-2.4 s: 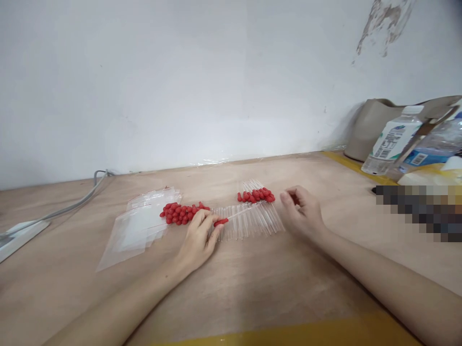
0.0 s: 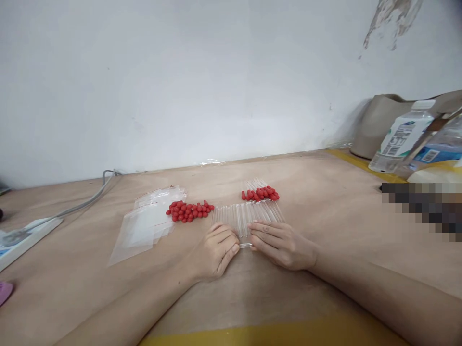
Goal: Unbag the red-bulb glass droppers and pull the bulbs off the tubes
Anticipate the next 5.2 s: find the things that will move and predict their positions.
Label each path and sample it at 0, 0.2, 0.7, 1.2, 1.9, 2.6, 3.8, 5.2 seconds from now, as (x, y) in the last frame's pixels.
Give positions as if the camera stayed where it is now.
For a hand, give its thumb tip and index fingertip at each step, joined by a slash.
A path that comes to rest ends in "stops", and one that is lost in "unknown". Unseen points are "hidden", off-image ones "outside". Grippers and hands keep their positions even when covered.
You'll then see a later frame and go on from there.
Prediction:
red rubber bulb: hidden hidden (223, 221) (225, 222) (241, 229) (282, 200) hidden (282, 205)
clear glass dropper tube: (248, 245) (249, 244) (269, 203) hidden hidden hidden hidden hidden
glass dropper with red bulb: hidden hidden hidden hidden hidden hidden (244, 196) (242, 235)
left hand: (235, 247)/(240, 251) (231, 243)/(235, 248) (220, 226)/(229, 218) (222, 228)/(230, 218) (239, 236)/(240, 232) (239, 231)/(241, 227) (235, 207)/(235, 208) (238, 239)/(244, 232)
right hand: (256, 248)/(250, 244) (261, 245)/(254, 241) (275, 208)/(270, 205) (260, 220)/(262, 209) (252, 229)/(247, 221) (286, 202)/(287, 205) (281, 198)/(280, 184) (246, 236)/(243, 234)

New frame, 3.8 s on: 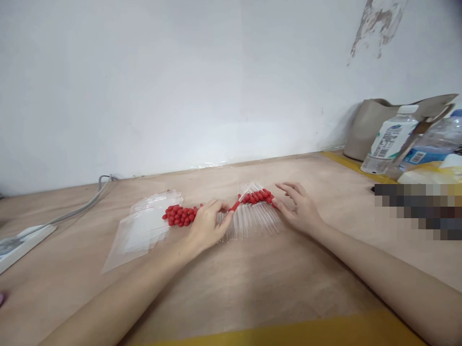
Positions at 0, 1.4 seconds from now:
glass dropper with red bulb: (240, 199) (239, 238)
left hand: (231, 211)/(231, 211) (234, 242)/(241, 235)
right hand: (276, 200)/(276, 187) (243, 239)/(239, 237)

